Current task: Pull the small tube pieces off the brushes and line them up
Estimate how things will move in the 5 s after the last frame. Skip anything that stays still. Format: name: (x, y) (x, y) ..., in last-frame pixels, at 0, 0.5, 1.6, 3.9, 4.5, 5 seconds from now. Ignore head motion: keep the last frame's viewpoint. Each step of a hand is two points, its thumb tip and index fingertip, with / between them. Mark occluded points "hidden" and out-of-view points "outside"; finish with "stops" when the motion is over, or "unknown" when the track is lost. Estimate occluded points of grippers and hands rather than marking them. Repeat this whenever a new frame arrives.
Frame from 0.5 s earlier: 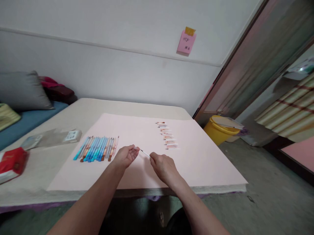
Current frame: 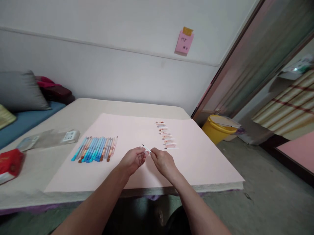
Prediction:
thin white brush insert with dark tip: (147, 149) (145, 152) (144, 153) (173, 155) stops
translucent pink tube barrel: (144, 152) (144, 155) (146, 155) (171, 152) hidden hidden
left hand: (145, 149)/(145, 149) (146, 152)/(144, 152) (147, 153)/(146, 153) (152, 149)/(151, 149) stops
right hand: (152, 152)/(152, 155) (151, 158)/(149, 158) (148, 155)/(146, 159) (171, 152)/(172, 154) stops

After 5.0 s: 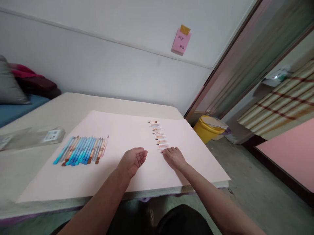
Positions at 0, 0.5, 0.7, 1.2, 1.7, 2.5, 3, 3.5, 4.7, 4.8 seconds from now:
translucent pink tube barrel: (104, 147) (104, 147) (104, 147) (106, 144) (122, 146) (132, 151) (129, 150) (135, 147) (131, 147) (131, 147)
left hand: (144, 149)/(143, 149) (135, 147)/(134, 146) (130, 148)/(128, 148) (109, 150)/(109, 147) (125, 150)/(122, 154) (131, 146)/(133, 146) (132, 147)/(132, 150) (136, 150)/(138, 146) (133, 145)/(133, 146) (133, 146)/(133, 146)
right hand: (166, 153)/(166, 153) (138, 170)/(139, 168) (131, 168)/(130, 163) (134, 171)/(134, 170) (132, 161)/(130, 160) (133, 153)/(131, 157) (130, 154)/(130, 161) (138, 150)/(136, 155) (134, 153)/(132, 160) (134, 154)/(131, 157)

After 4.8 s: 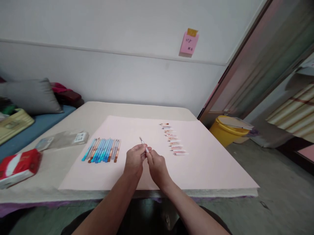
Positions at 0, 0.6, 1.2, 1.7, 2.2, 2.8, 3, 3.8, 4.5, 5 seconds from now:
translucent pink tube barrel: (145, 146) (143, 148) (148, 149) (146, 146) (149, 144) (145, 146) (150, 148) (144, 146) (141, 146) (135, 144)
left hand: (147, 145)/(147, 146) (145, 145)/(146, 147) (148, 143)/(149, 146) (147, 142)/(150, 146) (151, 144)/(153, 149) (148, 145)/(150, 149) (150, 144)/(152, 148) (144, 145)/(147, 146) (141, 143)/(144, 144) (136, 143)/(138, 143)
right hand: (148, 152)/(145, 155) (147, 154)/(147, 154) (151, 150)/(149, 155) (149, 151)/(148, 158) (151, 150)/(150, 159) (145, 152)/(147, 157) (152, 148)/(149, 156) (148, 153)/(146, 161) (149, 154)/(149, 163) (149, 154)/(146, 159)

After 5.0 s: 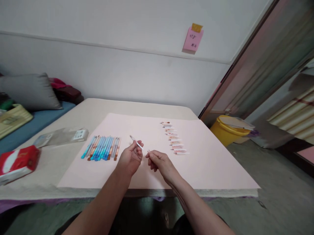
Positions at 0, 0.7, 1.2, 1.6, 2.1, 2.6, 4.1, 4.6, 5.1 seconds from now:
translucent pink tube barrel: (136, 142) (137, 142) (143, 145) (147, 146) (146, 146) (147, 147) (139, 145) (136, 144) (131, 143)
left hand: (137, 142)/(139, 141) (138, 142)/(140, 142) (144, 145)/(147, 145) (148, 147)/(152, 147) (147, 147)/(150, 146) (148, 147)/(151, 148) (142, 144)/(143, 146) (140, 144)/(140, 145) (134, 143)/(134, 143)
right hand: (151, 153)/(147, 158) (152, 150)/(149, 154) (149, 153)/(152, 154) (150, 152)/(148, 153) (152, 153)/(148, 152) (153, 154)/(149, 151) (154, 155)/(151, 154) (156, 156)/(157, 161) (159, 153)/(159, 155)

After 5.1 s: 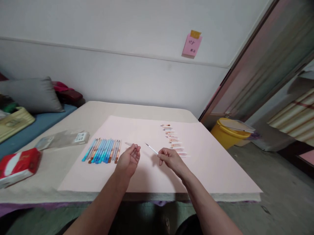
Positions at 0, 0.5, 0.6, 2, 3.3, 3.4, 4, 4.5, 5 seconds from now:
translucent pink tube barrel: (132, 146) (134, 147) (135, 148) (144, 151) (145, 153) (146, 153) (152, 154) (153, 155) (155, 158)
left hand: (135, 145)/(135, 146) (137, 147)/(138, 147) (138, 148)/(139, 148) (149, 152)/(151, 152) (147, 151)/(148, 151) (147, 151)/(148, 151) (149, 151)/(149, 152) (154, 155)/(155, 160) (154, 158)/(154, 165)
right hand: (159, 156)/(159, 158) (157, 153)/(160, 156) (157, 152)/(159, 155) (151, 156)/(150, 155) (151, 154)/(151, 161) (152, 154)/(152, 161) (157, 154)/(157, 157) (157, 153)/(155, 155) (159, 158)/(156, 161)

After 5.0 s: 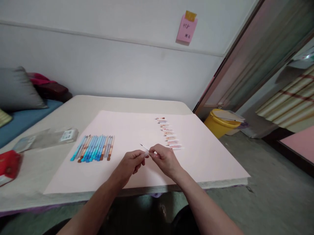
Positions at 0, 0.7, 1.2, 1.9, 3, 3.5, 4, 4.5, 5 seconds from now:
translucent pink tube barrel: (149, 153) (146, 155) (144, 152) (144, 157) (143, 162) (143, 148) (142, 149) (140, 149) (138, 149)
left hand: (146, 153)/(148, 161) (147, 157)/(149, 156) (143, 153)/(143, 158) (144, 158)/(144, 163) (141, 163)/(141, 166) (138, 152)/(139, 146) (140, 149)/(141, 148) (136, 147)/(137, 150) (137, 147)/(138, 150)
right hand: (152, 153)/(149, 156) (151, 157)/(148, 161) (147, 153)/(145, 151) (146, 154)/(153, 162) (144, 158)/(149, 167) (150, 145)/(155, 156) (149, 146)/(151, 157) (148, 149)/(147, 157) (147, 152)/(145, 155)

